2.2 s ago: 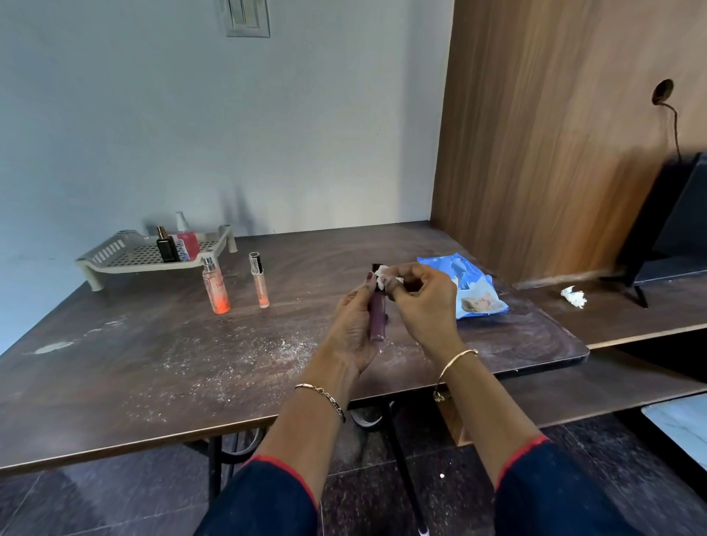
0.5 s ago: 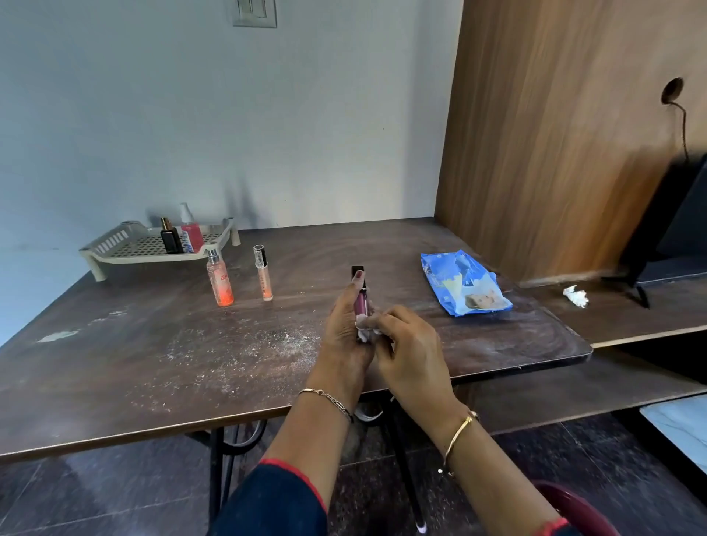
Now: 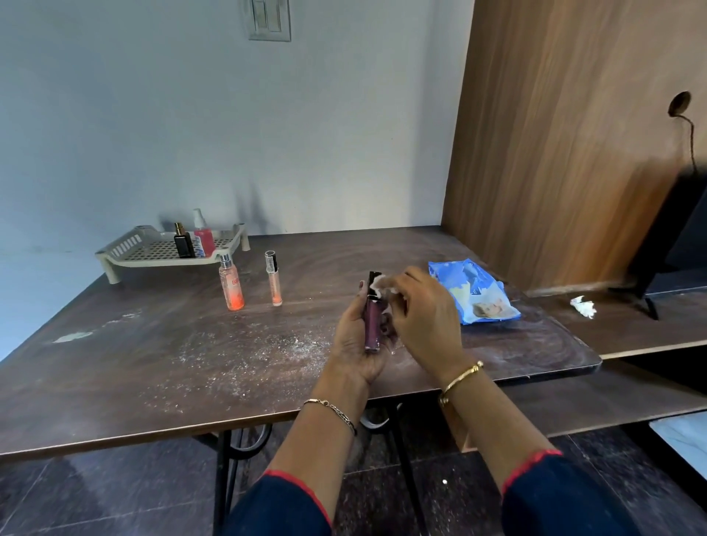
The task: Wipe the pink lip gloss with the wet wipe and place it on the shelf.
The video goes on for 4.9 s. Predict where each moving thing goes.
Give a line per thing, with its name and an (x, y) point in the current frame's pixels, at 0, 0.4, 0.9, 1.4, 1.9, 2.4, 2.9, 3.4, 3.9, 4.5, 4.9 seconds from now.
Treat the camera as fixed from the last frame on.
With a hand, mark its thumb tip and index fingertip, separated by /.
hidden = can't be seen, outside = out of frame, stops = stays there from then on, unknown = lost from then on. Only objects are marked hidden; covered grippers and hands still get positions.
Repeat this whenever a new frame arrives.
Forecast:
pink lip gloss with black cap: (373, 314) (376, 318) (365, 324) (360, 331) (331, 316) (334, 317) (322, 325) (273, 312) (129, 268) (142, 227) (153, 230)
small white wet wipe: (381, 285) (376, 287) (379, 282) (383, 286) (337, 309) (335, 298) (320, 313) (285, 340) (191, 283) (205, 213) (212, 209)
left hand: (370, 283)/(390, 289) (378, 292)/(391, 295) (366, 296)/(380, 302) (362, 302)/(374, 309) (323, 284)/(344, 280) (334, 286)/(360, 282) (318, 293)/(342, 290) (259, 283)/(277, 282) (120, 239)/(130, 241) (139, 210)/(127, 210) (159, 217)/(143, 217)
right hand: (394, 292)/(379, 285) (390, 291)/(378, 290) (383, 280)/(372, 283) (370, 288)/(368, 283) (346, 318)/(326, 304) (338, 305)/(330, 304) (331, 317)/(316, 313) (298, 345)/(277, 341) (195, 285)/(180, 274) (210, 210)/(201, 206) (216, 207)/(208, 202)

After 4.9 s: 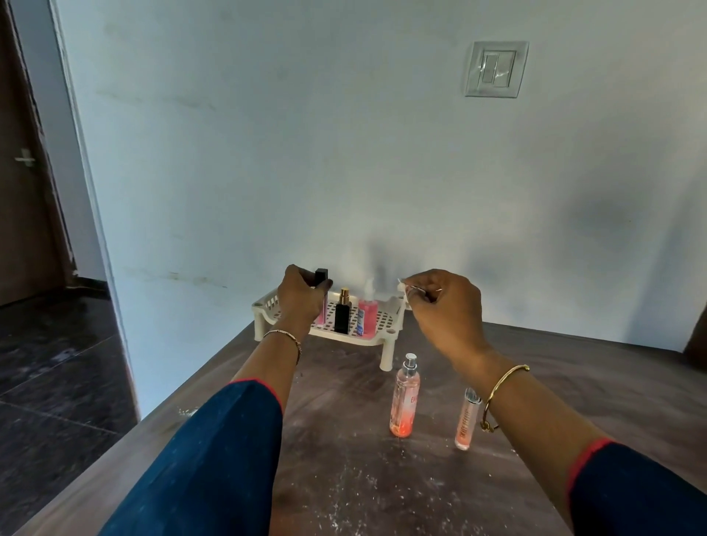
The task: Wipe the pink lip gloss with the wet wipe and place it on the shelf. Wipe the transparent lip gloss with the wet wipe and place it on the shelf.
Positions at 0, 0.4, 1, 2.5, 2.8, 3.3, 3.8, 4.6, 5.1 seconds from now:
slim transparent lip gloss: (467, 419) (467, 419) (467, 419) outside outside outside outside outside outside
small white wet wipe: (405, 291) (413, 299) (542, 315) outside outside outside outside outside outside
left hand: (329, 281)/(312, 278) (335, 291)/(312, 283) (477, 330)/(467, 325) outside outside outside outside outside outside
right hand: (413, 288)/(404, 280) (421, 295)/(412, 289) (549, 313)/(535, 300) outside outside outside outside outside outside

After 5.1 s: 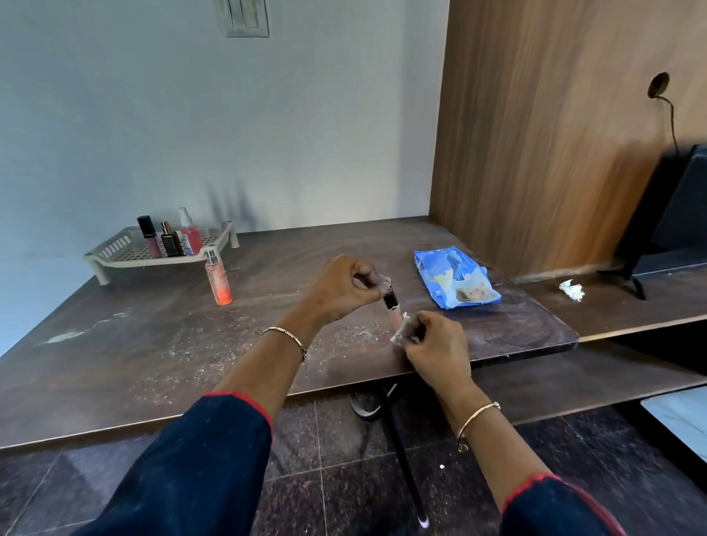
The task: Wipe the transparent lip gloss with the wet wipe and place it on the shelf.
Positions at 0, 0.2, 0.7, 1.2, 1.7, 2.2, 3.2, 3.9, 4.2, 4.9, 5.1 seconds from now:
slim transparent lip gloss: (393, 311) (399, 313) (405, 319) (383, 336) (392, 300) (399, 302) (396, 310) (393, 313) (396, 315) (399, 319) (385, 301)
small white wet wipe: (403, 330) (404, 327) (408, 299) (394, 340) (399, 302) (403, 311) (416, 333) (404, 331) (408, 304) (408, 311) (389, 293)
left hand: (385, 291)/(382, 292) (389, 293)/(386, 293) (397, 293)/(398, 294) (387, 324)/(389, 319) (377, 292)/(377, 291) (397, 281)/(391, 278) (396, 284)/(397, 275) (385, 293)/(389, 287) (394, 292)/(393, 290) (395, 292)/(393, 286) (378, 281)/(374, 275)
right hand: (402, 339)/(405, 340) (399, 333)/(406, 333) (399, 309)/(410, 291) (389, 347)/(392, 336) (388, 308)/(392, 291) (393, 311)/(400, 302) (410, 331)/(414, 321) (390, 334)/(396, 328) (408, 316)/(400, 297) (398, 314)/(393, 311) (391, 289)/(374, 304)

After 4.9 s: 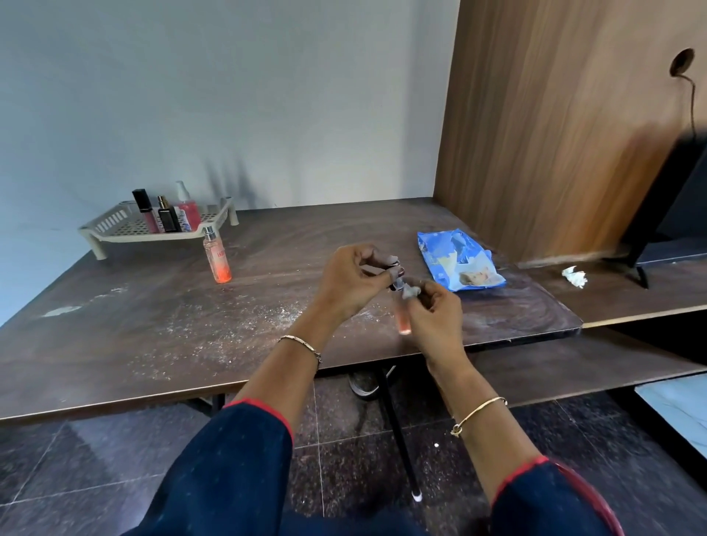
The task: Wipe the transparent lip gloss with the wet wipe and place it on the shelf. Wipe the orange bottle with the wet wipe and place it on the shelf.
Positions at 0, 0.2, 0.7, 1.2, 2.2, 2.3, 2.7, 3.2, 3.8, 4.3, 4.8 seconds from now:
slim transparent lip gloss: (401, 300) (388, 280) (308, 260) (204, 253) (124, 203) (125, 208) stops
orange spray bottle: (217, 255) (217, 255) (217, 255) (217, 255) (217, 255) (217, 255) (217, 255) (217, 255) (254, 247) (375, 292) (381, 297)
small white wet wipe: (410, 292) (391, 272) (344, 291) (248, 288) (248, 220) (246, 222) (245, 221) (250, 219) (301, 222) (406, 282) (385, 280)
left hand: (397, 272)/(395, 265) (380, 260)/(377, 254) (292, 247)/(284, 223) (223, 262)/(212, 247) (130, 201)/(120, 199) (129, 207)/(122, 204) (131, 216)/(118, 211) (187, 195)/(187, 198) (246, 216)/(240, 212) (373, 268)/(372, 263) (386, 266)/(390, 261)
right hand: (399, 294)/(395, 292) (394, 269)/(375, 283) (331, 296)/(329, 282) (234, 287)/(242, 279) (245, 216)/(248, 212) (242, 217)/(247, 213) (242, 217)/(246, 214) (246, 213)/(251, 211) (298, 224)/(307, 215) (404, 285)/(410, 276) (401, 288)/(385, 275)

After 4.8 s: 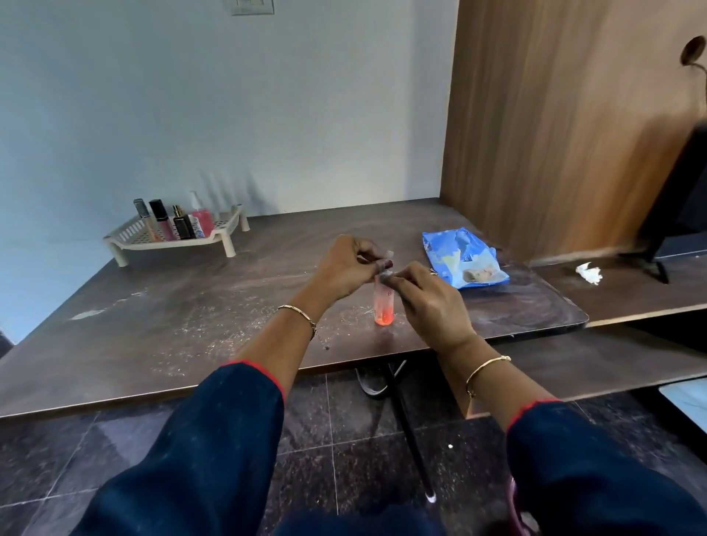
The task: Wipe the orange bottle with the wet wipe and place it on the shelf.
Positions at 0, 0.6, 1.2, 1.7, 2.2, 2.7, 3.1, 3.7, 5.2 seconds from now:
small white wet wipe: (386, 279) (380, 291) (381, 282) (384, 281) (380, 279) (377, 280) (377, 279) (370, 304) (367, 325)
right hand: (401, 286)/(386, 273) (396, 301)/(388, 297) (396, 292)/(383, 288) (395, 291)/(382, 285) (397, 289)/(385, 280) (397, 288)/(383, 281) (401, 285)/(387, 282) (392, 307)/(383, 308) (387, 324)/(382, 324)

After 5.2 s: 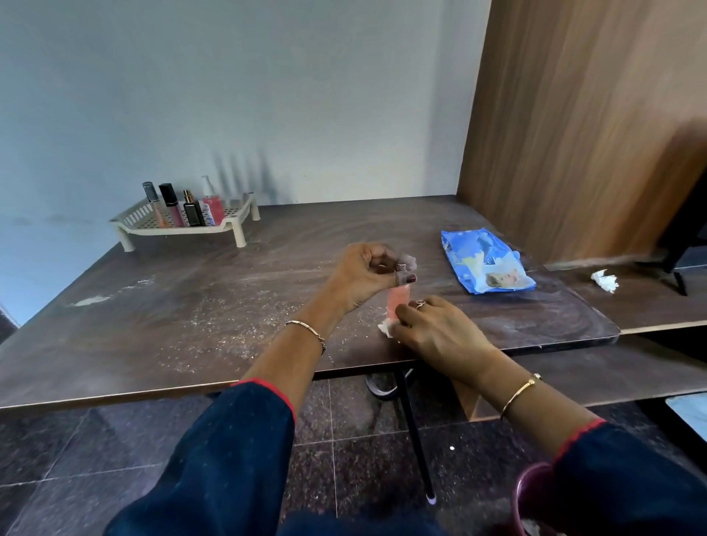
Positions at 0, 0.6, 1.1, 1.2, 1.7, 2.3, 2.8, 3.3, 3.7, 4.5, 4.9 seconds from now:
orange spray bottle: (399, 298) (397, 298) (395, 300) (394, 300) (391, 291) (390, 298) (377, 288) (347, 294) (326, 293) (321, 295) (322, 298)
small white wet wipe: (388, 328) (392, 307) (411, 280) (401, 289) (413, 265) (372, 269) (367, 260) (351, 290) (335, 301) (321, 312) (324, 280)
left hand: (410, 281)/(410, 267) (403, 271)/(410, 258) (400, 276)/(408, 260) (401, 275)/(409, 258) (372, 267)/(376, 247) (368, 272)/(374, 252) (352, 259)/(360, 237) (333, 245)/(344, 241) (314, 247)/(318, 252) (304, 265)/(332, 258) (313, 263)/(335, 256)
right hand: (409, 329)/(403, 328) (413, 303)/(408, 306) (429, 279)/(419, 283) (420, 289)/(408, 292) (426, 273)/(416, 261) (402, 277)/(377, 266) (394, 273)/(371, 256) (373, 307)/(352, 286) (362, 312)/(335, 295) (351, 324)/(323, 308) (338, 291)/(317, 275)

